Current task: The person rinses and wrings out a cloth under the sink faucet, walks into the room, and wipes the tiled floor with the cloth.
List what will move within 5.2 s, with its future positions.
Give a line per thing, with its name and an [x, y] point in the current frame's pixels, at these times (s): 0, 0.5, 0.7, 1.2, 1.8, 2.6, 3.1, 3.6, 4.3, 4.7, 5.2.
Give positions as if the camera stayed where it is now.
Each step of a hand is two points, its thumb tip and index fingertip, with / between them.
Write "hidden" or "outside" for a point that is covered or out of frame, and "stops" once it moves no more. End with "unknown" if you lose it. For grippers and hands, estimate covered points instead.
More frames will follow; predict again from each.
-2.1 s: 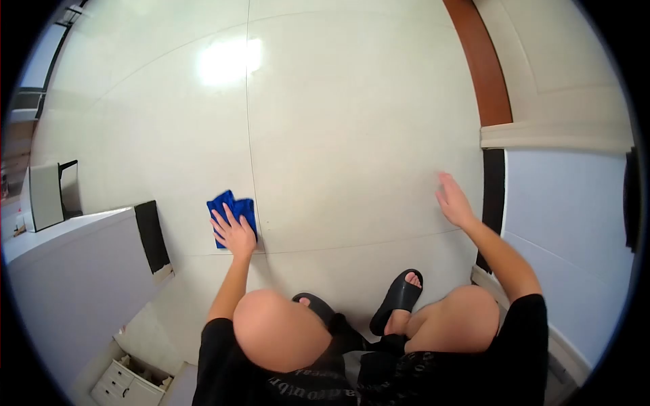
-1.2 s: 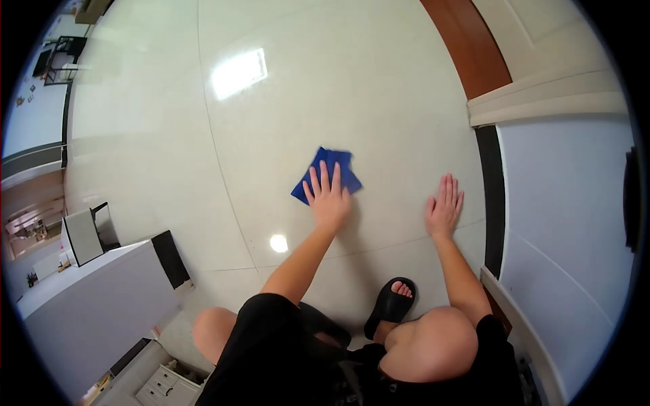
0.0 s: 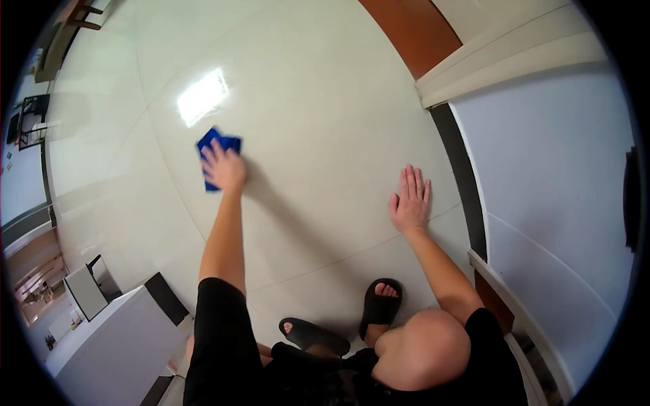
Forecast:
blue cleaning cloth: [217, 157] [315, 187] [232, 144] [388, 149] [303, 125] [294, 124] [315, 14] [347, 53] [353, 32] [369, 97] [390, 119]
left hand: [231, 149]/[213, 140] [321, 208]/[329, 184] [247, 143]/[231, 128] [396, 171]/[407, 151] [314, 151]/[293, 123] [300, 164]/[276, 142] [300, 164]/[277, 142] stops
right hand: [396, 196]/[406, 169] [396, 197]/[405, 171] [396, 196]/[406, 170] [396, 197]/[406, 172] [396, 197]/[405, 171] [299, 139]/[283, 134] [328, 8]/[315, 7] [355, 59]/[343, 52] [366, 35]/[353, 24] [379, 104]/[370, 90] [398, 125]/[394, 113]

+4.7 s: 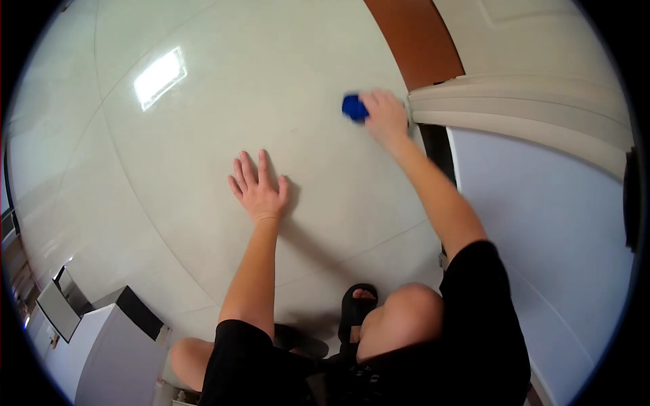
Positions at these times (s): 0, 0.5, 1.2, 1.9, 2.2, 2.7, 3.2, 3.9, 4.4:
blue cleaning cloth: [360, 107] [384, 137] [337, 190] [325, 178] [283, 46] [267, 23] [262, 16] [337, 48] [375, 48]
left hand: [279, 176]/[261, 151] [280, 176]/[261, 151] [279, 176]/[260, 151] [281, 176]/[253, 153] stops
right hand: [370, 115]/[362, 99] [392, 145]/[389, 130] [340, 199]/[323, 189] [330, 183]/[311, 179] [287, 58]/[286, 48] [269, 34]/[269, 24] [265, 26]/[262, 17] [331, 56]/[346, 40] [368, 59]/[378, 45]

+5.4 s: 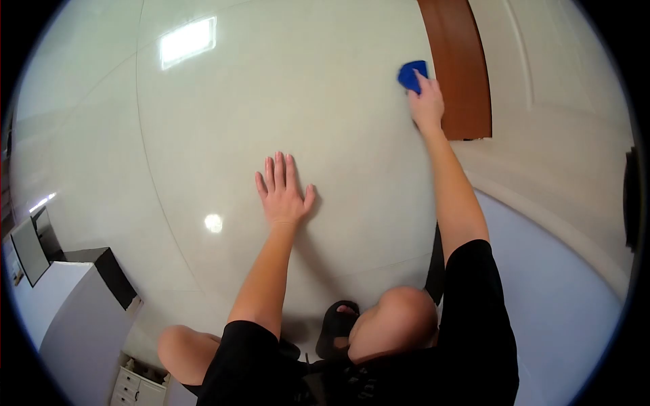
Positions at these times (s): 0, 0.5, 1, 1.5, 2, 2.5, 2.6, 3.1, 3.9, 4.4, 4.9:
blue cleaning cloth: [414, 79] [316, 156] [314, 240] [389, 185] [309, 211] [382, 185] [357, 175] [331, 177] [285, 136] [208, 259] [211, 195]
left hand: [307, 185]/[287, 156] [307, 185]/[284, 159] [221, 260]/[218, 231] [184, 282]/[166, 280] stops
right hand: [410, 90]/[415, 71] [324, 171]/[315, 151] [325, 248]/[309, 239] [393, 192]/[403, 172] [311, 218]/[315, 204] [382, 189]/[396, 176] [358, 180]/[368, 165] [336, 183]/[342, 169] [289, 137]/[288, 120] [208, 256]/[197, 255] [219, 193]/[203, 185]

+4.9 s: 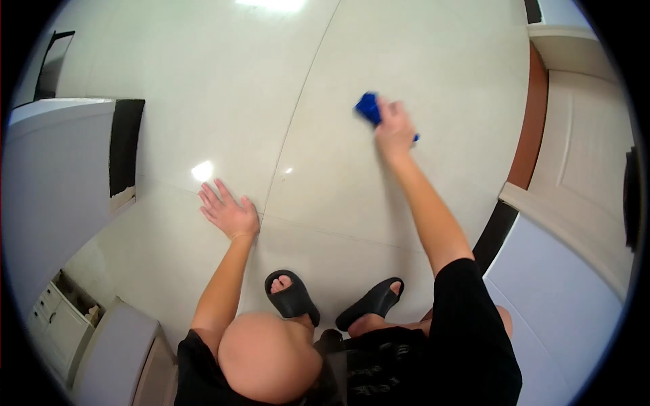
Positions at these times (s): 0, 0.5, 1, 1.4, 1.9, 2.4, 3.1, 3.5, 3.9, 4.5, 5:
blue cleaning cloth: [378, 114] [344, 91] [326, 152] [362, 162] [434, 121] [392, 239] [386, 186] [423, 103] [314, 231] [266, 197] [342, 114]
right hand: [386, 118]/[379, 100] [350, 94]/[344, 76] [345, 154]/[327, 140] [369, 165]/[359, 154] [447, 122]/[439, 107] [388, 243]/[380, 239] [382, 201]/[375, 177] [425, 112]/[424, 90] [317, 224]/[303, 216] [267, 199]/[252, 184] [347, 126]/[342, 99]

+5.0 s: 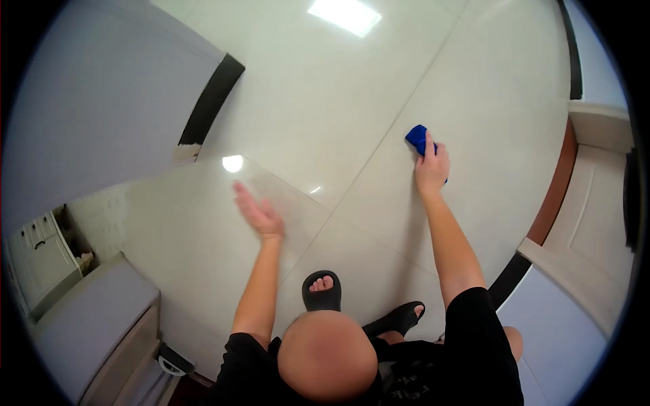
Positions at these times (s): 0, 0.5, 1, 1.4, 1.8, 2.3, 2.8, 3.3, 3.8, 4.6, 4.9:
blue cleaning cloth: [424, 145] [324, 171] [373, 97] [314, 114] [272, 109] [401, 106] [303, 210] [329, 190] [418, 184] [442, 271] [458, 267]
left hand: [267, 197]/[239, 184] [227, 196]/[206, 187] unknown
right hand: [423, 156]/[429, 133] [327, 177]/[321, 156] [371, 99]/[379, 80] [317, 122]/[311, 104] [274, 116]/[269, 97] [403, 111]/[409, 91] [314, 214]/[303, 199] [334, 197]/[325, 180] [428, 191]/[417, 175] [441, 279]/[443, 268] [461, 263]/[470, 251]

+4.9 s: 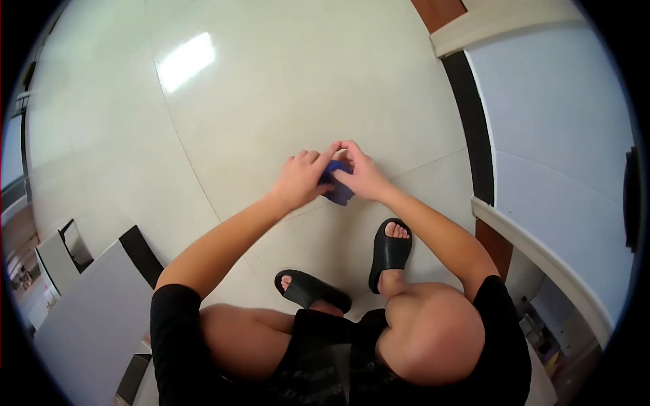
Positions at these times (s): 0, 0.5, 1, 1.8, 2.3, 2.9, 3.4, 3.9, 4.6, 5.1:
blue cleaning cloth: [336, 181] [286, 130] [281, 124] [329, 182] [316, 110] [369, 110] [443, 226] [434, 94] [416, 100] [428, 252]
left hand: [330, 185]/[332, 143] [271, 132]/[254, 102] [300, 142]/[291, 114] [335, 200]/[342, 177] [330, 118]/[322, 97] [368, 123]/[373, 101] [432, 235]/[450, 232] [439, 109]/[443, 91] [405, 110]/[420, 98] [421, 256]/[431, 261]
right hand: [337, 173]/[336, 150] [479, 236]/[488, 231] [578, 314]/[581, 305] [577, 287]/[581, 297] [574, 295]/[579, 303] unknown

